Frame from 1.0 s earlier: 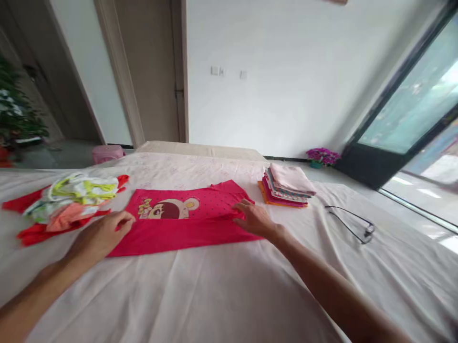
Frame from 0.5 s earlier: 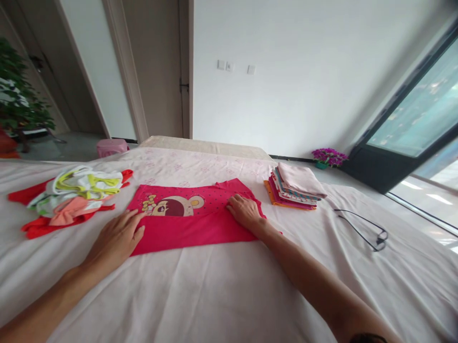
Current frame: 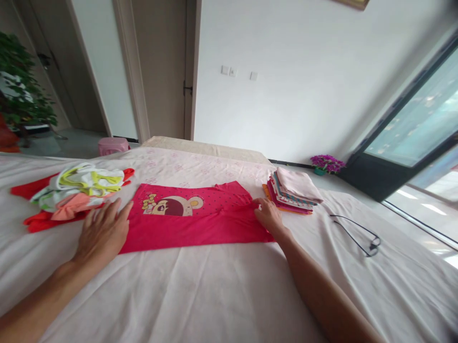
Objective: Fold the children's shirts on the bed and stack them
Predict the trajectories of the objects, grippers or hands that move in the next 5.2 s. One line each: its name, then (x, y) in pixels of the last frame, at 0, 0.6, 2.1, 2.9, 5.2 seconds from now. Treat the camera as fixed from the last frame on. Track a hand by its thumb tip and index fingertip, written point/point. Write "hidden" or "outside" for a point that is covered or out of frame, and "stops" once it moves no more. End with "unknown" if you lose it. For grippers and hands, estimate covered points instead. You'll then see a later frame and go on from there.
pink-red cartoon shirt: (190, 217) (188, 215) (179, 219) (179, 219) (192, 219)
left hand: (127, 220)/(132, 204) (224, 223)/(233, 220) (244, 243)/(256, 241) (247, 241)/(242, 218) (150, 211)/(152, 202)
right hand: (260, 211)/(253, 203) (256, 202)/(256, 203) (249, 197)/(248, 196) (247, 221)/(246, 208) (242, 204)/(241, 196)

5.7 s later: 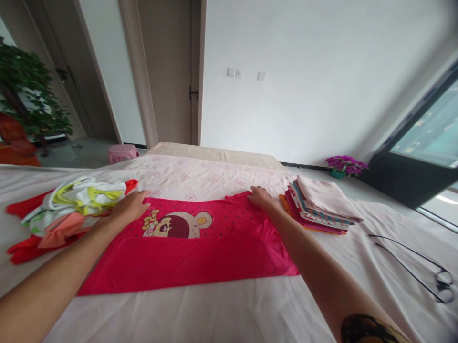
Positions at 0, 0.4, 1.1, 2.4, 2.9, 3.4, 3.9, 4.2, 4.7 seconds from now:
pink-red cartoon shirt: (195, 240) (195, 238) (194, 256) (191, 259) (195, 251) (185, 255) stops
right hand: (252, 198)/(251, 193) (258, 194)/(256, 195) (288, 242)/(287, 238) (250, 259)/(251, 264) (284, 220)/(280, 219) (278, 217)/(273, 209) (276, 224)/(278, 214) (282, 225)/(278, 215) (268, 234)/(264, 219)

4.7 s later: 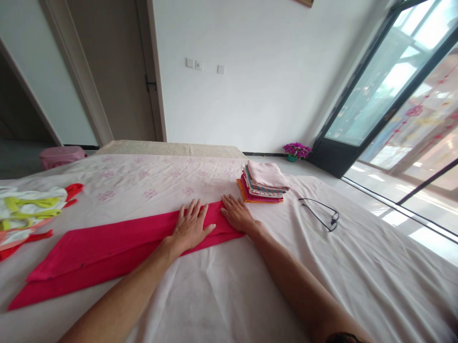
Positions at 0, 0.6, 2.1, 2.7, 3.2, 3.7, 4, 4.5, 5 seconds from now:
pink-red cartoon shirt: (145, 242) (154, 236) (153, 239) (155, 239) (185, 232) (193, 229) (194, 229) (187, 231) (187, 230)
left hand: (213, 224)/(207, 206) (202, 238)/(195, 214) (64, 250)/(46, 251) unknown
right hand: (222, 210)/(220, 199) (209, 219)/(209, 206) (201, 225)/(196, 214) (200, 227)/(197, 214) (201, 227)/(197, 214) (200, 227)/(197, 215) (201, 226)/(197, 214) (199, 239)/(181, 229) (190, 235)/(179, 236)

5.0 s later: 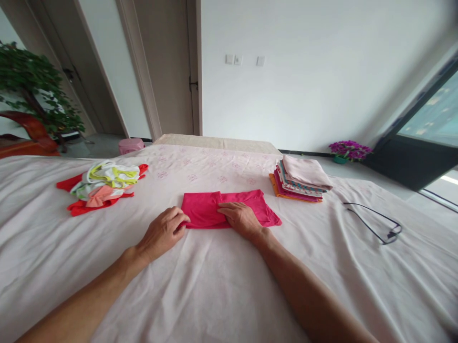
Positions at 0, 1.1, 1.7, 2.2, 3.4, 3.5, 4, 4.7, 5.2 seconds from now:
pink-red cartoon shirt: (223, 210) (229, 209) (224, 211) (238, 209) (255, 206) (255, 208) (251, 209) (220, 201) (204, 201)
left hand: (181, 225)/(189, 221) (227, 206)/(224, 194) (194, 208)/(192, 203) (231, 189)/(227, 183) (251, 223)/(255, 209) (251, 213)/(252, 203) (241, 204)/(237, 192) (206, 194)/(201, 180) (211, 215)/(215, 205)
right hand: (225, 214)/(216, 213) (243, 208)/(238, 197) (230, 211)/(220, 206) (229, 181)/(220, 187) (274, 207)/(267, 193) (276, 204)/(269, 191) (262, 203)/(263, 195) (230, 197)/(229, 192) (232, 204)/(229, 199)

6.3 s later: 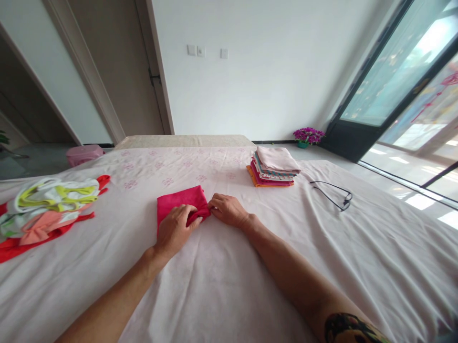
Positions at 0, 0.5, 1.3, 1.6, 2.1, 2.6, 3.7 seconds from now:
left hand: (198, 218)/(196, 213) (194, 215)/(194, 214) (195, 216)/(195, 213) (201, 222)/(204, 214) (183, 204)/(187, 196) (173, 209)/(169, 197) (171, 223)/(177, 222)
right hand: (212, 210)/(209, 211) (213, 211)/(210, 211) (207, 211)/(205, 210) (211, 211)/(209, 211) (196, 210)/(192, 193) (204, 212)/(202, 197) unknown

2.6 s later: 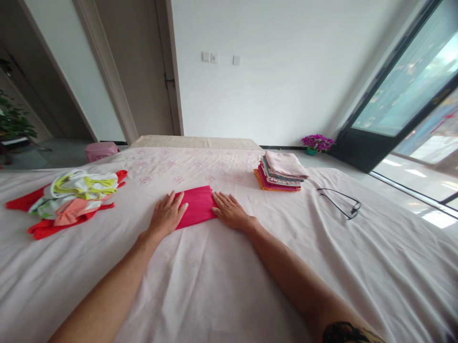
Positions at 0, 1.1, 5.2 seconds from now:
pink-red cartoon shirt: (195, 206) (187, 208) (286, 166)
left hand: (184, 205)/(181, 194) (184, 217)/(189, 217) (180, 211)/(181, 211)

